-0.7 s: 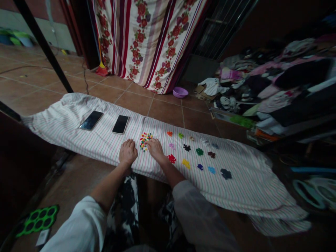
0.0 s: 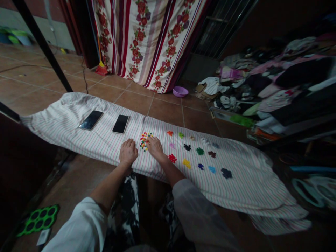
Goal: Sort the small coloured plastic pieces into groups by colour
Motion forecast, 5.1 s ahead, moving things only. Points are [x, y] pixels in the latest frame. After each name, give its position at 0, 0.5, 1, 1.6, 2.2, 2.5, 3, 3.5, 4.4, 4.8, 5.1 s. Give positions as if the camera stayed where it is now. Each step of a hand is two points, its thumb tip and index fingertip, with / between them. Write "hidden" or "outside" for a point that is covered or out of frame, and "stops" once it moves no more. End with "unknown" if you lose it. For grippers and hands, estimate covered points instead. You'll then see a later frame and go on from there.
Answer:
small red plastic piece: [147, 142] [158, 146] [167, 152] [168, 157] hidden hidden hidden hidden hidden hidden hidden
small red plastic piece: hidden hidden hidden hidden hidden hidden hidden [142, 143] [169, 152] [169, 157] [169, 157]
right hand: [147, 143]/[145, 143] [159, 147]/[156, 147] [170, 154]/[167, 153] [170, 160]/[166, 159] [163, 153]/[159, 153] [151, 149]/[148, 149] [143, 144]/[141, 144] [142, 143]/[140, 145] [171, 154]/[168, 153] [171, 159]/[168, 159] [171, 158]/[168, 157]

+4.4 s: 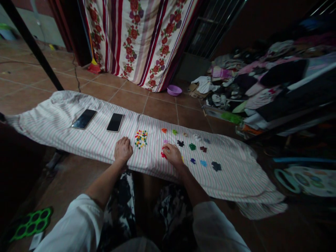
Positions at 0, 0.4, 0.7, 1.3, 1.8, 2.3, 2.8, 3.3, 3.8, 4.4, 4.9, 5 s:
small red plastic piece: hidden hidden hidden hidden hidden [144, 134] [144, 135] [142, 133] [154, 140] [163, 148] [162, 151] [162, 151]
right hand: [165, 149]/[162, 149] [165, 154]/[162, 154] [165, 153]/[163, 153] [159, 147]/[155, 146] [149, 140]/[145, 139] [145, 136]/[144, 135] [145, 136]/[143, 137] [144, 134]/[141, 134] [156, 140]/[152, 140] [165, 151]/[162, 150] stops

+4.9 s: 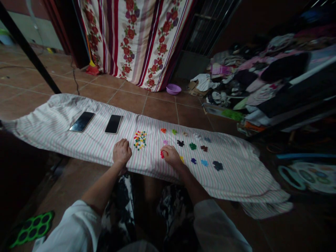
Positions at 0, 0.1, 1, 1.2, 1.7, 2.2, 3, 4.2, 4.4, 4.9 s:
small red plastic piece: hidden hidden hidden hidden hidden hidden [132, 138] [162, 152] stops
left hand: [128, 147]/[129, 143] [128, 147]/[129, 143] [128, 147]/[129, 142] [128, 147]/[130, 142] [128, 147]/[130, 142] [128, 147]/[130, 142] [128, 147]/[130, 142] [128, 147]/[129, 142] [130, 149]/[128, 142] [133, 154]/[129, 145]
right hand: [165, 152]/[161, 152] [166, 152]/[160, 152] [150, 145]/[146, 145] [143, 142]/[140, 143] [137, 137]/[135, 138] [135, 138]/[134, 139] [132, 139]/[131, 138] [164, 153]/[162, 153] stops

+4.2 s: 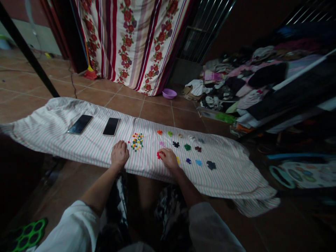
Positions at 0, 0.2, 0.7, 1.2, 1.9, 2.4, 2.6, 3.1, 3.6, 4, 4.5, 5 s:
small red plastic piece: hidden hidden hidden hidden hidden hidden hidden hidden hidden [134, 135] [135, 135] [147, 141]
left hand: [126, 148]/[126, 144] [128, 150]/[125, 144] [130, 155]/[126, 147] [130, 155]/[127, 146] [130, 155]/[126, 144] [130, 153]/[125, 143] stops
right hand: [161, 154]/[158, 154] [161, 154]/[158, 154] [161, 155]/[158, 154] [162, 154]/[159, 154] [155, 152]/[151, 151] [146, 143]/[142, 143] [145, 141]/[141, 141] [141, 137]/[137, 136] [136, 136]/[134, 136] [135, 135]/[135, 135] [135, 134]/[136, 135] [149, 144]/[146, 141]

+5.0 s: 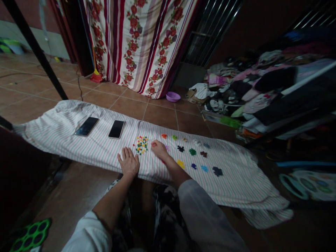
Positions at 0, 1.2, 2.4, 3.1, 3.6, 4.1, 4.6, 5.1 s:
small red plastic piece: [152, 145] [163, 156] hidden hidden hidden hidden hidden hidden
small red plastic piece: [133, 145] [133, 145] [134, 144] [137, 142] [160, 150] [163, 153] stops
right hand: [153, 147]/[151, 145] [166, 156]/[162, 157] [136, 144]/[134, 145] [137, 143]/[136, 143] [161, 153]/[159, 152] [164, 155]/[162, 155] stops

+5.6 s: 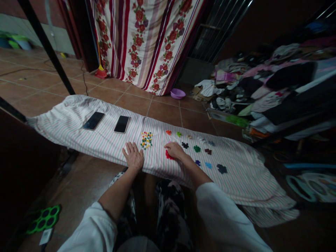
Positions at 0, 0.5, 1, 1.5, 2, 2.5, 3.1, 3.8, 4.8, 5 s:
small red plastic piece: hidden hidden hidden [145, 132] [145, 130] [158, 137] [170, 151] [165, 153] hidden hidden
right hand: [170, 150]/[164, 149] [157, 142]/[153, 142] [148, 132]/[145, 133] [146, 132]/[145, 133] [146, 131]/[143, 131] [159, 138]/[156, 138] [172, 152]/[168, 153] [163, 155]/[163, 152] stops

